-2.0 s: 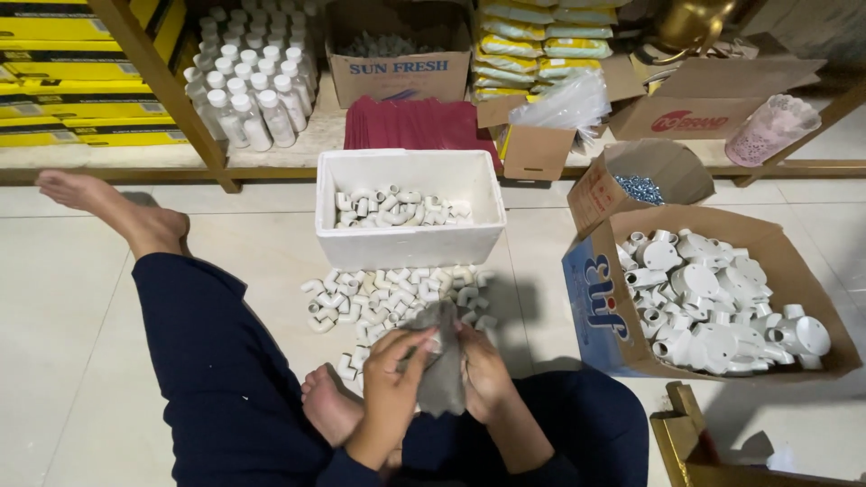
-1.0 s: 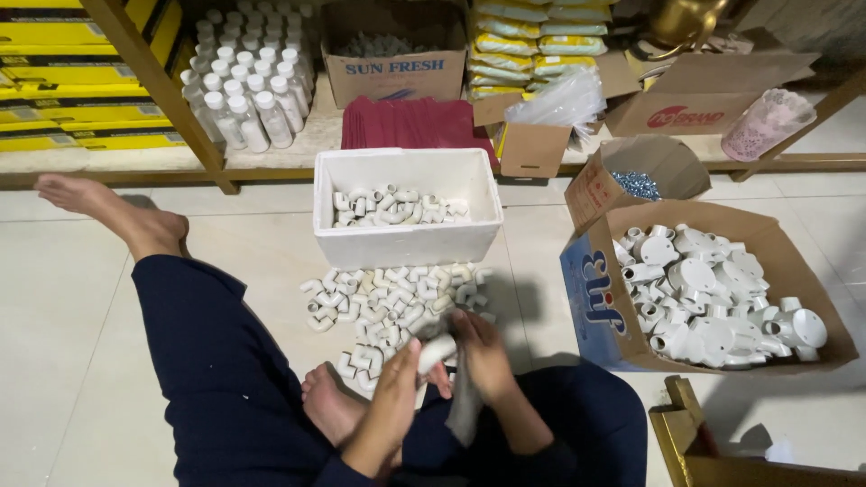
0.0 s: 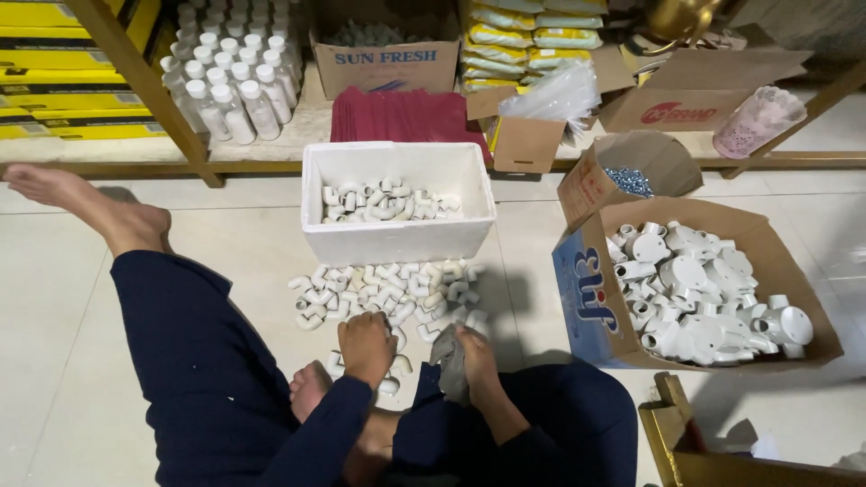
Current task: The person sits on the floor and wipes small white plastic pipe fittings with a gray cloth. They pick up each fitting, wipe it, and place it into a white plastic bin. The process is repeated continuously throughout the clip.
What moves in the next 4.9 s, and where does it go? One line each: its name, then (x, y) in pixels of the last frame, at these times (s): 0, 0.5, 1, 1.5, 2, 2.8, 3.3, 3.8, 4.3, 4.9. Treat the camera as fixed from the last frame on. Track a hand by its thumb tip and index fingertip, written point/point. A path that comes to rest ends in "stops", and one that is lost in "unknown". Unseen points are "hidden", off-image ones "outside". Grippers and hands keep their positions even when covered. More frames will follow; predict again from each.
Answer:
gray cloth: (449, 363) (446, 363) (447, 363) (445, 364) (422, 345) (422, 333) (418, 329) (422, 338) (439, 363) (435, 357)
white plastic elbow fitting: hidden (323, 330) (324, 323) (340, 319) (382, 320) (395, 321) (394, 323) (403, 329) (423, 334) (418, 333)
left hand: (391, 336)/(382, 331) (325, 333)/(320, 334) (311, 327)/(312, 326) (325, 315)/(334, 327) (370, 311)/(371, 329) (386, 314)/(387, 335) (388, 316)/(387, 340) (396, 320)/(401, 346) (405, 332)/(408, 351) (398, 329)/(405, 352)
right hand: (460, 329)/(449, 338) (455, 328)/(445, 345) (456, 330)/(448, 346) (452, 329)/(439, 336) (420, 357)/(415, 349) (429, 346)/(415, 328) (421, 351)/(405, 339) (427, 346)/(419, 327) (456, 322)/(451, 320) (464, 322)/(439, 312)

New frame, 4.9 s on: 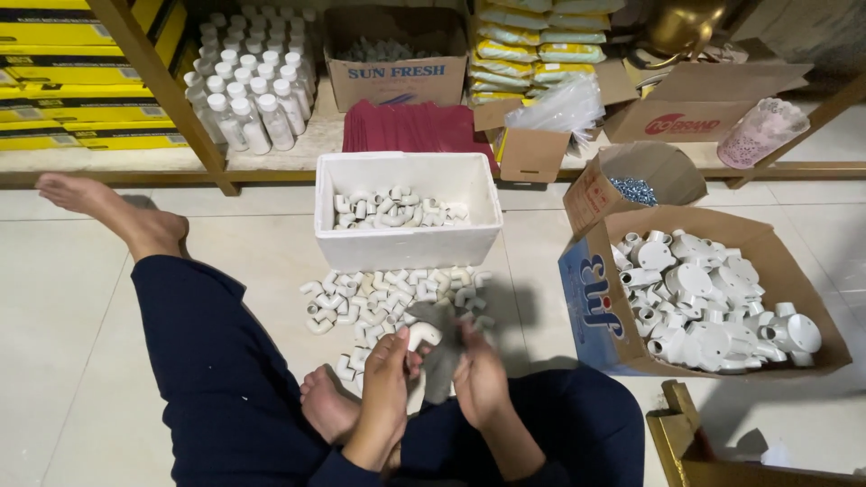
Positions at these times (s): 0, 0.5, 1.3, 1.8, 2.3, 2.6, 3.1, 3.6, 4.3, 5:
gray cloth: (440, 357) (444, 358) (437, 365) (459, 369) (443, 369) (445, 371) (435, 377) (476, 351) (491, 341) (434, 362)
white plastic elbow fitting: (424, 334) (432, 337) (422, 337) (452, 342) (432, 332) (433, 332) (425, 341) hidden hidden hidden
white plastic elbow fitting: hidden hidden hidden hidden hidden hidden hidden (453, 388) (447, 376) (420, 352)
left hand: (403, 330)/(410, 353) (416, 338)/(423, 354) (408, 339)/(417, 349) (446, 353)/(448, 339) (431, 346)/(425, 326) (421, 337)/(424, 319) (423, 353)/(417, 324) (389, 206)/(382, 195) (445, 377)/(434, 363) (424, 359)/(418, 347)
right hand: (468, 324)/(443, 314) (457, 322)/(450, 317) (444, 340)/(435, 316) (477, 321)/(456, 329) (453, 336)/(454, 345) (467, 327)/(463, 314) (445, 332)/(443, 331) (483, 313)/(497, 312) (509, 309)/(522, 321) (437, 355)/(427, 340)

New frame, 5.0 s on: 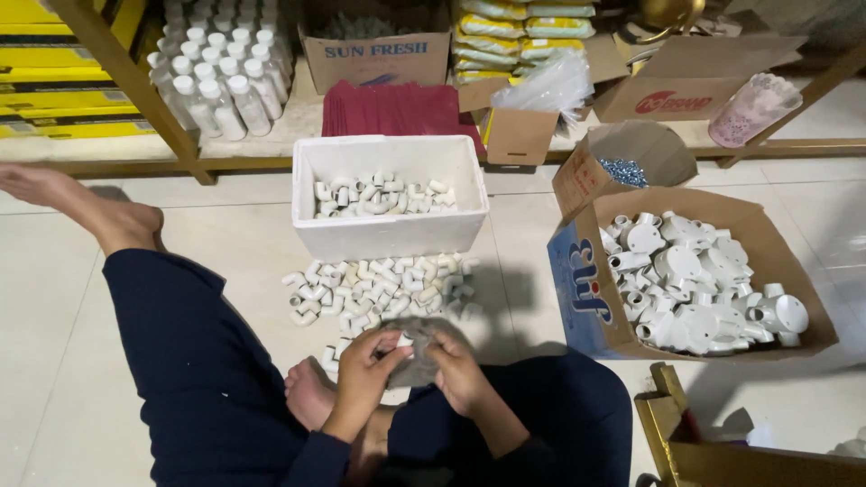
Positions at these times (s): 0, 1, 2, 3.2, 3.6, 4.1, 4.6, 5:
gray cloth: (422, 352) (413, 341) (450, 335) (428, 309) (416, 312) (416, 313) (431, 321) (452, 330)
white plastic elbow fitting: (405, 344) (387, 335) hidden hidden hidden hidden hidden hidden
white plastic elbow fitting: hidden hidden hidden (423, 317) (404, 313) (403, 310) (396, 265) hidden
left hand: (411, 349)/(405, 337) (382, 334)/(393, 344) (395, 268)/(399, 281) (422, 336)/(409, 317) (398, 327)/(401, 309) (398, 319)/(402, 299) (377, 271)/(384, 253) (400, 228)/(402, 229)
right hand: (424, 345)/(415, 329) (417, 353)/(416, 340) (451, 311)/(471, 303) (442, 291)/(421, 286) (408, 325)/(412, 290) (419, 321)/(414, 289) (441, 307)/(443, 289) (469, 343)/(461, 314)

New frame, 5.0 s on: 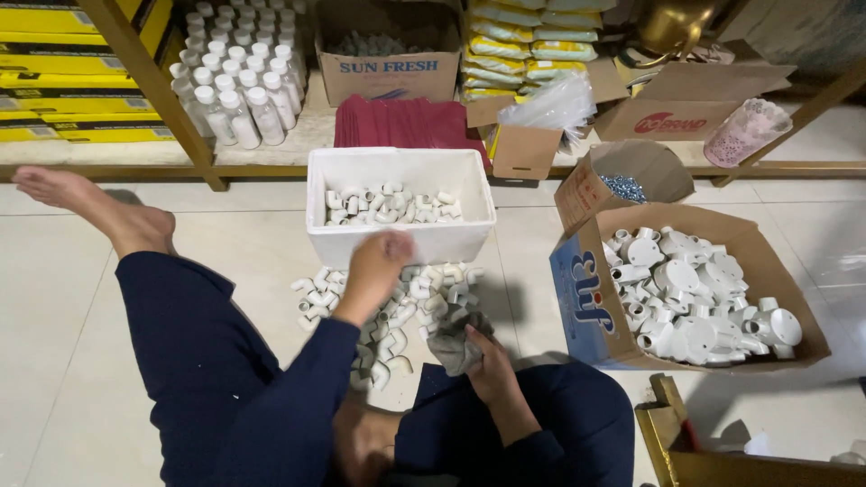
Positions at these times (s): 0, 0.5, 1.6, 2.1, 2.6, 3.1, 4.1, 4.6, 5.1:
gray cloth: (457, 342) (451, 343) (430, 290) (428, 304) (417, 283) (427, 241) (456, 328) (445, 321) (417, 284)
white plastic elbow fitting: hidden hidden (414, 288) (419, 285) (398, 249) hidden hidden hidden hidden
white plastic elbow fitting: hidden hidden hidden hidden hidden hidden hidden (380, 343) (399, 292)
left hand: (414, 241)/(414, 242) (390, 359)/(396, 359) (422, 306)/(414, 267) (438, 308)/(412, 266) (386, 257)/(384, 245) (438, 269)/(430, 235) (366, 351)/(367, 341) (375, 346)/(370, 349) (404, 302)/(399, 286)
right hand: (475, 355)/(466, 327) (469, 332)/(459, 323) (444, 294)/(442, 275) (449, 273)/(418, 276) (427, 279)/(421, 247) (448, 246)/(425, 215) (481, 306)/(462, 295) (469, 299)/(452, 288) (420, 272)/(411, 276)

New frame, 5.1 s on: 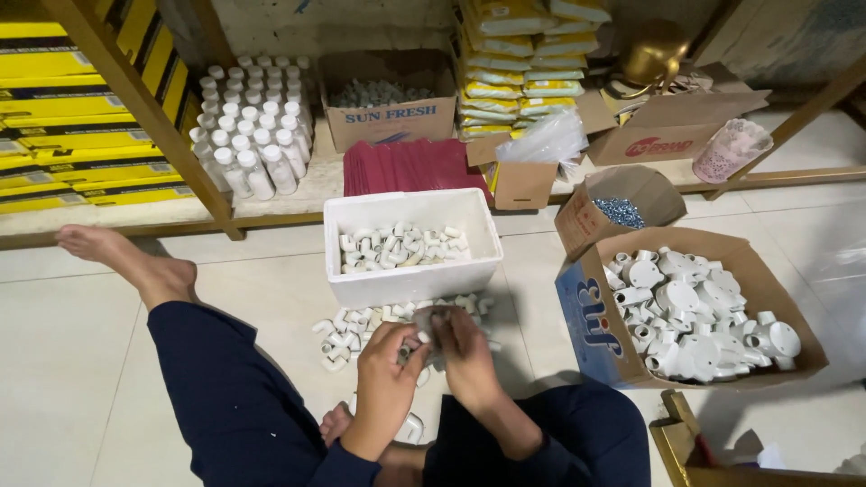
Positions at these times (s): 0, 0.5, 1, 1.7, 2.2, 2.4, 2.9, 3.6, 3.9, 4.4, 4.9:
gray cloth: (436, 329) (445, 345) (459, 323) (481, 332) (489, 351) (485, 352) (449, 323) (447, 326) (444, 322) (450, 319) (461, 323)
white plastic elbow fitting: (421, 338) (426, 315) (424, 329) (415, 207) hidden hidden hidden hidden hidden hidden hidden
white plastic elbow fitting: (411, 429) (411, 429) (411, 429) (411, 429) (417, 367) (419, 344) (424, 290) (433, 322) (449, 329) (434, 318) (426, 311)
left hand: (426, 347)/(421, 333) (421, 332)/(412, 301) (417, 327)/(425, 330) (422, 233)/(403, 196) (82, 198)/(67, 244) (126, 199)/(115, 221) (420, 306)/(414, 288) (429, 319)/(431, 322) (446, 331)/(438, 329) (425, 314)/(433, 308) (411, 308)/(421, 298)
right hand: (438, 318)/(430, 321) (452, 334)/(446, 307) (461, 329)/(452, 312) (493, 302)/(493, 295) (493, 322)/(485, 318) (491, 325)/(484, 321) (452, 311)/(443, 290) (442, 323)/(434, 284) (468, 296)/(440, 292) (445, 312)/(450, 281) (454, 324)/(455, 298)

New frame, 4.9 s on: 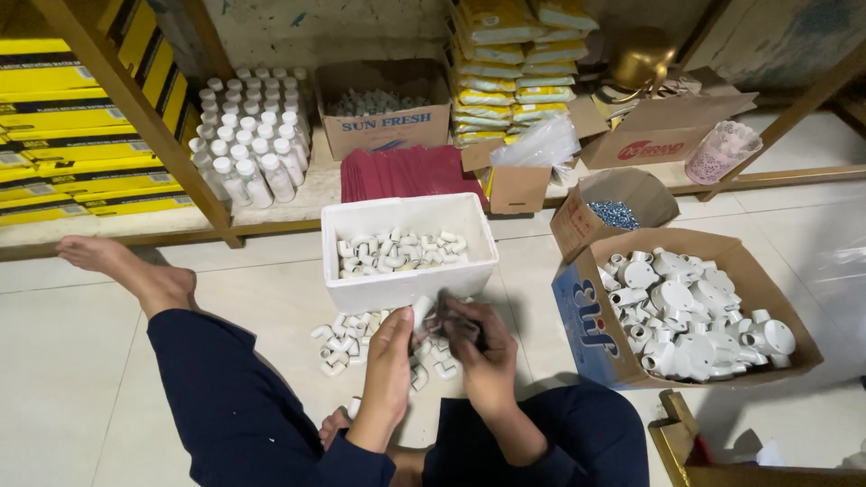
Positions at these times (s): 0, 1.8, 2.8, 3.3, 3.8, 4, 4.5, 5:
gray cloth: (456, 325) (457, 331) (449, 326) (441, 345) (472, 331) (478, 330) (473, 347) (477, 308)
white plastic elbow fitting: (421, 313) (425, 323) (425, 329) (437, 305) (419, 268) hidden hidden hidden
left hand: (407, 310)/(417, 301) (416, 332)/(414, 318) (417, 321)/(426, 321) (432, 312)/(434, 290) (418, 278)/(413, 259) (399, 244)/(377, 219) (369, 396)/(379, 392) (431, 317)/(425, 302)
right hand: (449, 326)/(449, 300) (459, 322)/(452, 306) (435, 337)/(430, 319) (454, 309)/(438, 293) (475, 293)/(472, 294) (494, 300)/(495, 302) (490, 321)/(472, 312) (503, 299)/(501, 283)

